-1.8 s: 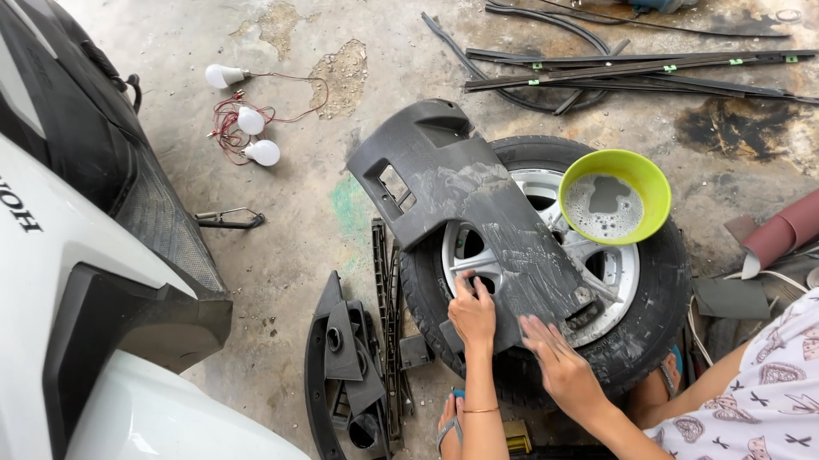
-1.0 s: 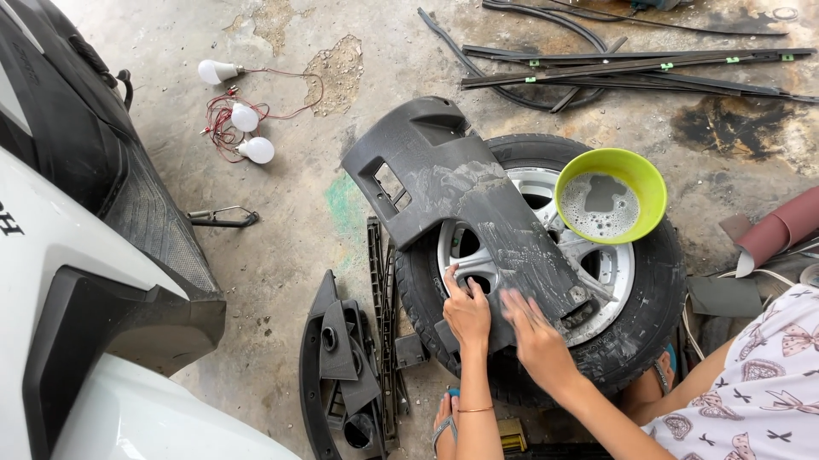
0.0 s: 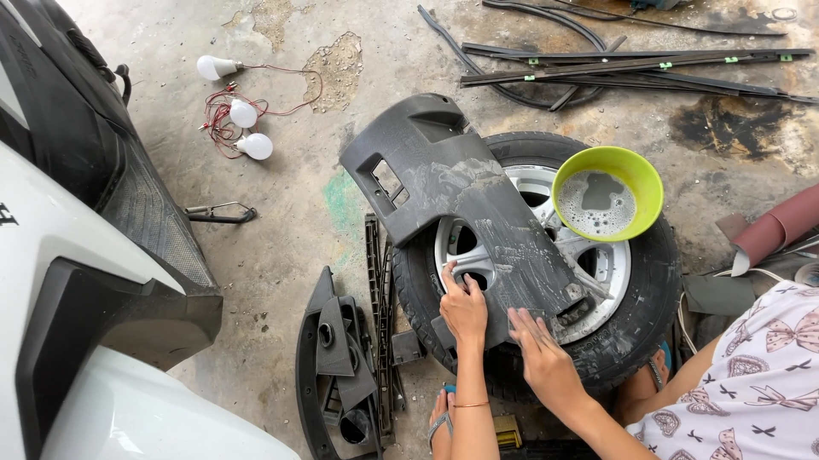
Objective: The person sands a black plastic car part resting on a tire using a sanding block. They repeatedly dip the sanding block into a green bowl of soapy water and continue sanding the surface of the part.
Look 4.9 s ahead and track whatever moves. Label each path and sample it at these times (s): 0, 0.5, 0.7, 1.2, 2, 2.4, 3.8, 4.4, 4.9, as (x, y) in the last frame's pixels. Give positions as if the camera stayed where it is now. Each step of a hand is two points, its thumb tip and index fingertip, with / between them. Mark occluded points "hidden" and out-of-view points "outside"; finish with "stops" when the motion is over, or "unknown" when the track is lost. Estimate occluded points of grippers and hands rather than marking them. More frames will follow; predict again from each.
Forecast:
small gray sanding pad: (521, 323) (518, 314) (500, 284) (514, 312) (500, 273) (522, 310) (513, 253) (525, 249) (553, 263)
left hand: (466, 278)/(455, 263) (467, 280)/(456, 265) (467, 280)/(454, 264) (468, 281)/(455, 264) (466, 277)/(455, 263) (466, 278)/(456, 263) (494, 273)/(496, 253) stops
right hand: (523, 342)/(512, 317) (520, 333)/(509, 303) (501, 303)/(487, 279) (515, 326)/(505, 308) (501, 295)/(495, 265) (527, 337)/(513, 302) (498, 274)/(502, 246) (506, 266)/(516, 239) (514, 275)/(546, 254)

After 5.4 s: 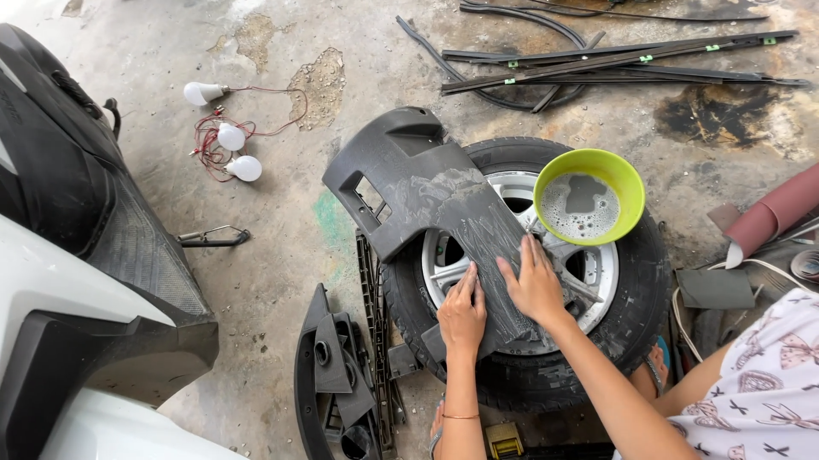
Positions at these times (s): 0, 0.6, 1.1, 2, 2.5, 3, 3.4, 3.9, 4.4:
small gray sanding pad: (531, 250) (528, 252) (496, 220) (486, 262) (484, 259) (495, 280) (488, 239) (481, 217) (496, 218)
left hand: (476, 283)/(474, 264) (479, 284)/(479, 266) (476, 283)/(473, 266) (472, 285)/(472, 269) (467, 293)/(470, 298) (467, 295)/(471, 297) (467, 286)/(469, 263) (490, 283)/(486, 261) (487, 283)/(485, 261)
right hand: (496, 261)/(524, 239) (490, 269)/(515, 241) (465, 233)/(489, 209) (468, 291)/(472, 258) (464, 293)/(471, 255) (478, 318)/(485, 277) (465, 264)/(477, 233) (470, 232)/(473, 207) (477, 235)/(490, 209)

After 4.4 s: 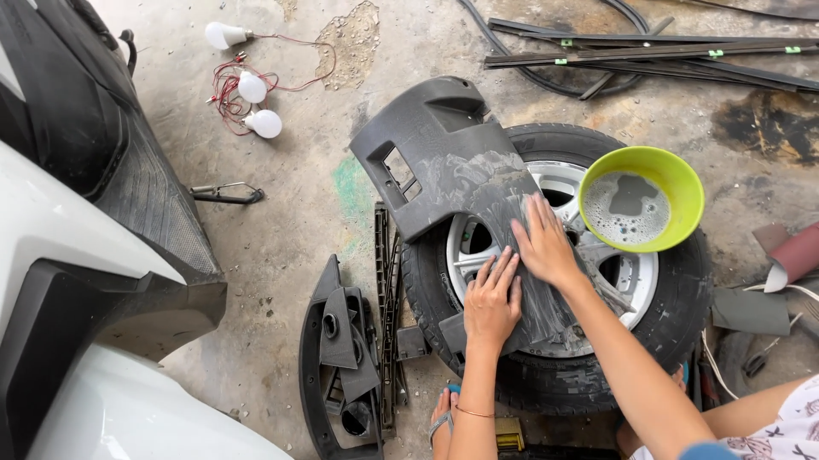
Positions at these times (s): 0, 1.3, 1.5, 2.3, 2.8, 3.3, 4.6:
small gray sanding pad: (534, 211) (532, 208) (552, 269) (504, 224) (545, 290) (574, 315) (582, 303)
left hand: (516, 279)/(518, 255) (510, 275)/(505, 247) (504, 272)/(503, 245) (481, 280)/(479, 256) (482, 281)/(484, 260) (526, 291)/(505, 289) (523, 286)/(504, 285)
right hand: (511, 227)/(528, 200) (498, 223)/(522, 197) (526, 301)/(541, 259) (477, 256)/(492, 213) (516, 323)/(533, 278) (540, 341)/(558, 303) (585, 325)/(575, 295)

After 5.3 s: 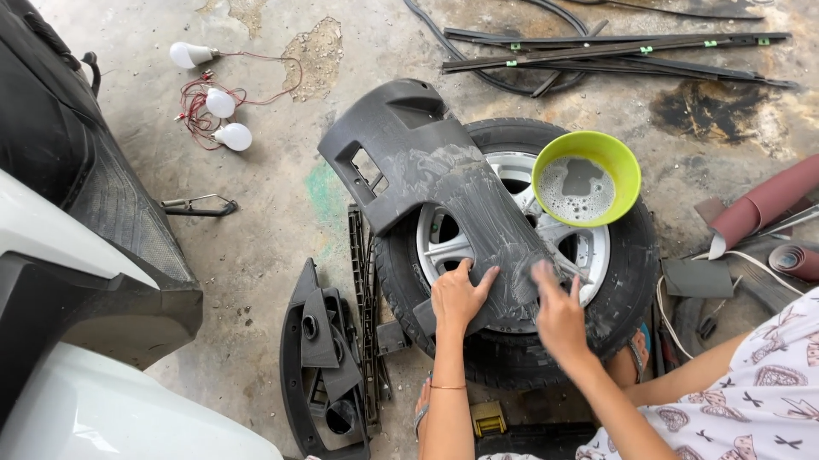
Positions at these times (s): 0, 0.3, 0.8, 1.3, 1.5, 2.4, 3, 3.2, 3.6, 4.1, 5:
small gray sanding pad: (541, 272) (528, 263) (514, 297) (499, 264) (496, 246) (473, 228) (450, 195) (457, 204) (478, 197) (510, 218) (497, 186)
left hand: (498, 270)/(472, 267) (485, 262)/(470, 266) (476, 261)/(473, 271) (469, 260)/(469, 269) (449, 259)/(455, 255) (447, 261)/(447, 252) (453, 259)/(451, 249) (463, 257)/(460, 244) (472, 262)/(474, 233) (473, 264)/(479, 234) (472, 264)/(482, 237)
right hand: (540, 289)/(530, 268) (528, 280)/(519, 259) (521, 319)/(501, 295) (504, 283)/(486, 260) (503, 267)/(486, 246) (478, 245)/(461, 225) (454, 215)/(439, 194) (463, 223)/(448, 203) (476, 212)/(469, 190) (503, 233)/(498, 209) (494, 195)/(490, 178)

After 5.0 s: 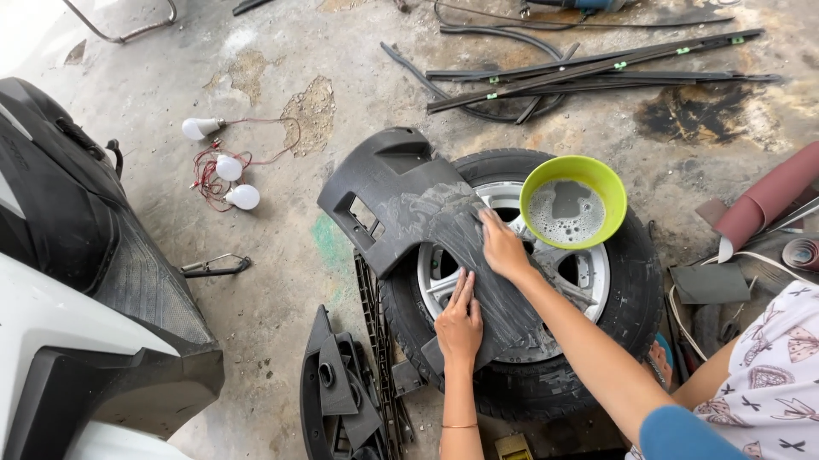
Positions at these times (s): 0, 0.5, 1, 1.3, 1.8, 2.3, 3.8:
small gray sanding pad: (486, 218) (496, 242) (485, 269) (461, 251) (484, 287) (519, 319) (484, 298)
left hand: (471, 299)/(476, 272) (470, 297)/(472, 270) (462, 296)/(464, 310) (454, 298)/(462, 311) (461, 293)/(468, 307) (461, 298)/(467, 311) (456, 293)/(463, 303)
right hand: (484, 228)/(479, 212) (492, 257)/(486, 235) (489, 293)/(476, 266) (466, 271)/(452, 249) (486, 310)/(473, 286) (525, 345)/(509, 316) (505, 315)/(470, 299)

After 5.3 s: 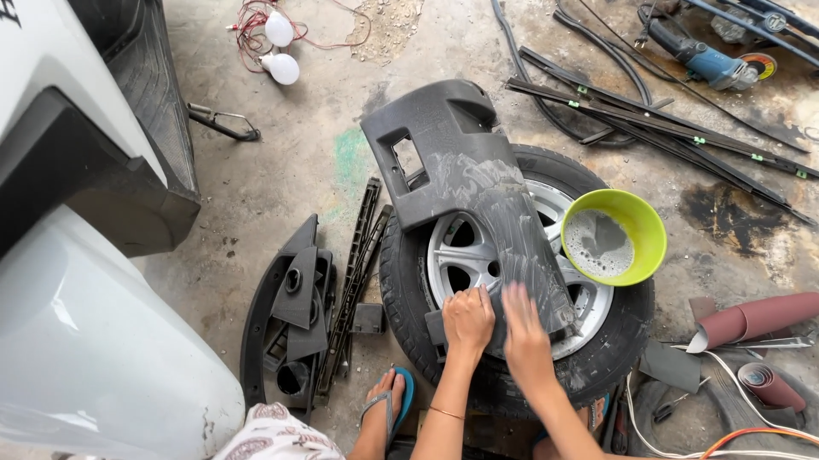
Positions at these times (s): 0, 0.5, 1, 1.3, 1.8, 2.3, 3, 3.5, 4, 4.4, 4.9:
black plastic car panel: (473, 202) (479, 200) (479, 201) (480, 203) (480, 200) (478, 200) (485, 202) (490, 205) stops
small gray sanding pad: (514, 298) (511, 321) (513, 288) (496, 317) (508, 265) (509, 269) (526, 262) (533, 289) (516, 331) (526, 334) (528, 330)
left hand: (482, 287)/(480, 300) (482, 290)/(481, 307) (475, 290)/(489, 294) (472, 292)/(490, 296) (472, 293)/(489, 299) (471, 292)/(488, 299) (471, 294)/(487, 293) (468, 295)/(485, 293) (470, 293)/(486, 297) (471, 287)/(483, 299) (506, 288)/(479, 311)
right hand: (521, 324)/(508, 289) (519, 347)/(502, 316) (526, 322)/(505, 279) (515, 350)/(489, 314) (511, 286)/(499, 259) (506, 289)/(497, 262) (519, 283)/(522, 253) (533, 319)/(528, 276) (515, 356)/(506, 326) (512, 357)/(516, 328) (513, 350)/(522, 318)

